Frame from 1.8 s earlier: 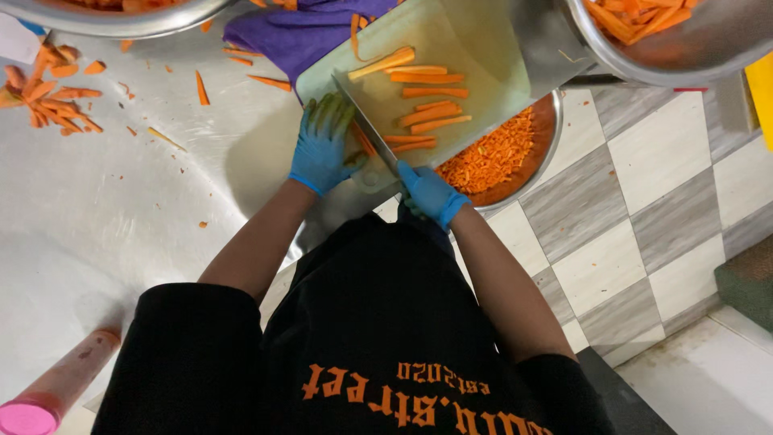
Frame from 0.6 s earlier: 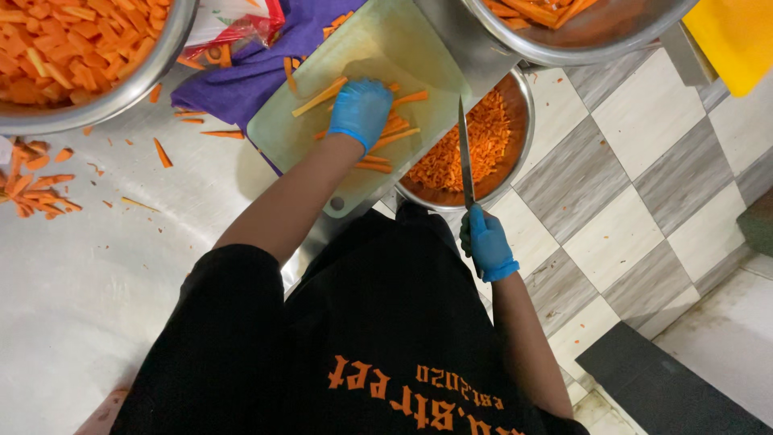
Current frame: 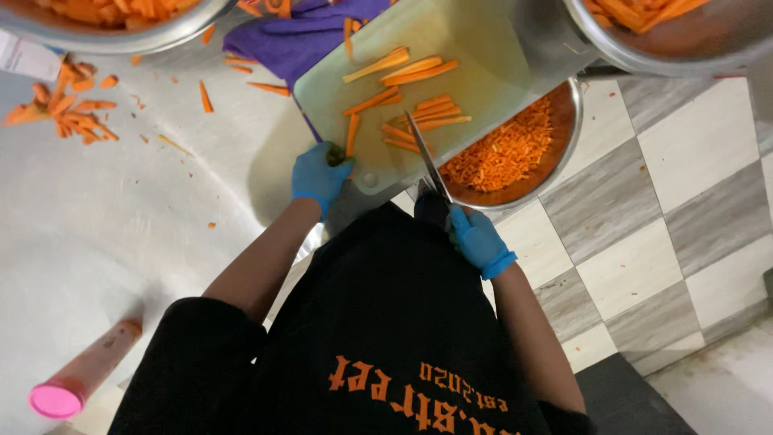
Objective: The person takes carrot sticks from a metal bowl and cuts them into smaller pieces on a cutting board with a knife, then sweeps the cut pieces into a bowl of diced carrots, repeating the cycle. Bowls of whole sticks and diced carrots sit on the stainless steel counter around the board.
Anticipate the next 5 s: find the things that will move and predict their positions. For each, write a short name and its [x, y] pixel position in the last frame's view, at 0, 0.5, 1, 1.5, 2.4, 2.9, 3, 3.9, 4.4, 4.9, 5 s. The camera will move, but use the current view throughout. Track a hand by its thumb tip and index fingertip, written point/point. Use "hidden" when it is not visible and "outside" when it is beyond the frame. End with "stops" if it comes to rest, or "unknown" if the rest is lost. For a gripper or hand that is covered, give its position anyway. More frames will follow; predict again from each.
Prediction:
kitchen knife: [435, 176] [377, 161] [477, 162] [480, 143] [460, 114] [450, 110] [450, 108] [443, 112] [436, 119] [419, 75] [424, 77]
first bunch of carrot sticks: [429, 112] [429, 112] [429, 112] [421, 100] [425, 101] [423, 103] [420, 102] [423, 107] [427, 115] [419, 92] [419, 89]
long carrot stick: [351, 133] [359, 146] [378, 165] hidden hidden hidden hidden hidden hidden hidden hidden
left hand: [350, 163]/[339, 153] [368, 162]/[365, 156] [371, 168]/[373, 166] [415, 133]/[387, 69] [423, 118]/[405, 58] [422, 146]/[402, 67] [416, 130]/[398, 66] [424, 151]/[406, 70] [420, 157]/[409, 90] [419, 133]/[401, 56] [417, 138]/[397, 58]
right hand: [454, 209]/[451, 224] [403, 191]/[405, 199] [480, 198]/[472, 210] [483, 173]/[474, 188] [469, 144]/[464, 154] [460, 141]/[458, 152] [459, 141]/[457, 151] [458, 148]/[457, 162] [441, 148]/[447, 168] [426, 100]/[436, 125] [436, 107]/[443, 130]

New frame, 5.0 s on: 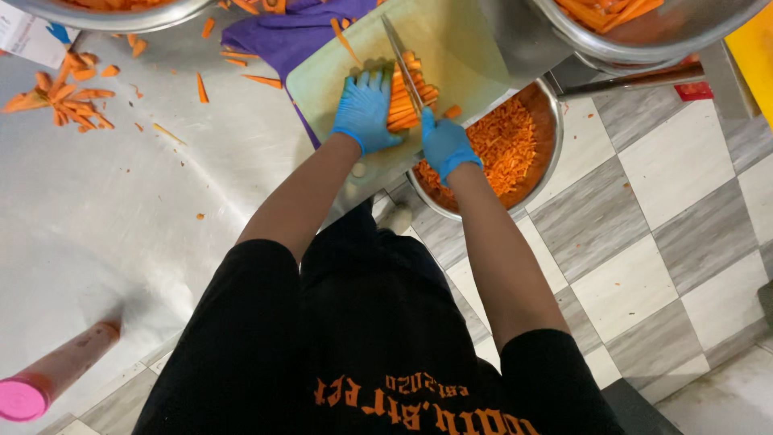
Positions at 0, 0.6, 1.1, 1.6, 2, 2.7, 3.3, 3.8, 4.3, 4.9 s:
kitchen knife: [409, 82] [419, 129] [413, 137] [406, 136] [404, 145] [399, 146] [398, 140] [484, 237] [511, 280] [537, 259]
first bunch of carrot sticks: [406, 95] [410, 110] [412, 115] [404, 109] [408, 116] [408, 111] [412, 102] [446, 105] hidden hidden
left hand: [404, 139]/[385, 64] [398, 153]/[401, 70] [403, 153]/[406, 81] [387, 150]/[384, 63] [389, 158]/[395, 77] [377, 158]/[373, 76] [385, 148]/[383, 64] [424, 145]/[453, 74] [480, 101]/[457, 43] [480, 135]/[499, 111]
right hand: [422, 107]/[429, 133] [430, 149]/[438, 176] [418, 152]/[427, 176] [419, 157]/[424, 183] [408, 162]/[416, 184] [408, 168]/[414, 191] [409, 146]/[400, 168] [493, 253]/[472, 272] [512, 296]/[486, 310] [543, 273]/[523, 289]

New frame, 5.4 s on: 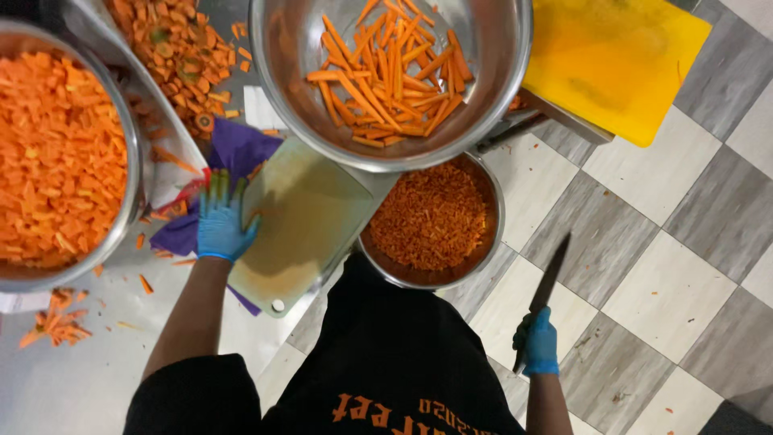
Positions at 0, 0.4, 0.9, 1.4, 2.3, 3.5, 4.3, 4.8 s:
kitchen knife: [542, 296] [539, 316] [529, 357] [526, 353] [537, 313] [382, 230] [412, 235] [340, 265]
second bunch of carrot sticks: hidden [379, 25] [375, 60] [415, 22] [325, 61] [302, 222] [275, 243] [275, 243]
thick carrot stick: hidden hidden hidden hidden hidden hidden [332, 207] [293, 266]
left hand: [264, 214]/[245, 174] [376, 47]/[383, 28] [393, 79]/[385, 71] [424, 41]/[436, 34] [336, 96]/[332, 81] [297, 250]/[287, 233] [318, 207]/[316, 194] [282, 264]/[274, 266]
right hand: [548, 307]/[526, 322] [537, 336]/[514, 344] [524, 373]/[499, 378] [520, 369]/[500, 375] [535, 327]/[514, 337] [391, 250]/[400, 257] [419, 261]/[416, 276] [364, 284]/[373, 291]

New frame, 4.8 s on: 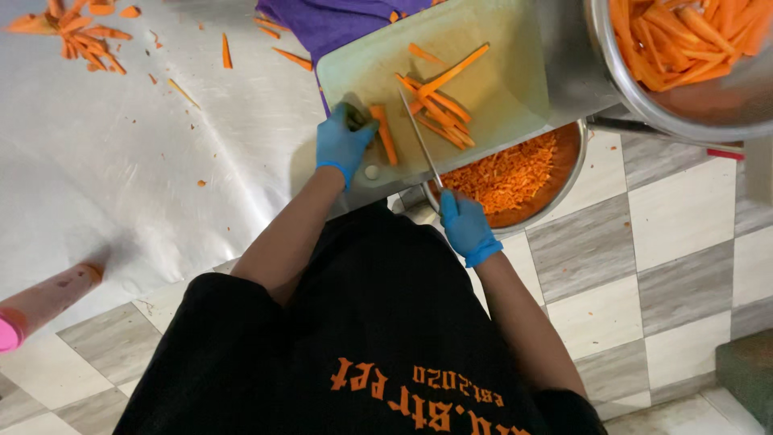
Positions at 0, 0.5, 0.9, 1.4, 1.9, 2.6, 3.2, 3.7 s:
kitchen knife: [429, 161] [412, 158] [396, 141] [406, 161] [412, 148] [505, 202] [496, 205] [492, 198]
second bunch of carrot sticks: [440, 106] [440, 106] [440, 106] [440, 106] [440, 106] [440, 106] [440, 106] [466, 101]
thick carrot stick: [385, 134] [387, 130] [385, 133] [394, 145] [392, 142] [387, 126] [389, 163] [454, 120]
left hand: [377, 124]/[362, 120] [382, 122]/[369, 102] [378, 124]/[368, 106] [384, 155]/[388, 94] [385, 152]/[375, 94] [395, 124]/[379, 110] [378, 171]/[384, 154] [447, 127]/[446, 105]
right hand: [446, 196]/[445, 206] [430, 177]/[432, 205] [408, 161]/[416, 185] [415, 181]/[432, 195] [421, 167]/[430, 183] [511, 226]/[492, 246] [501, 234]/[488, 252] [494, 226]/[480, 241]

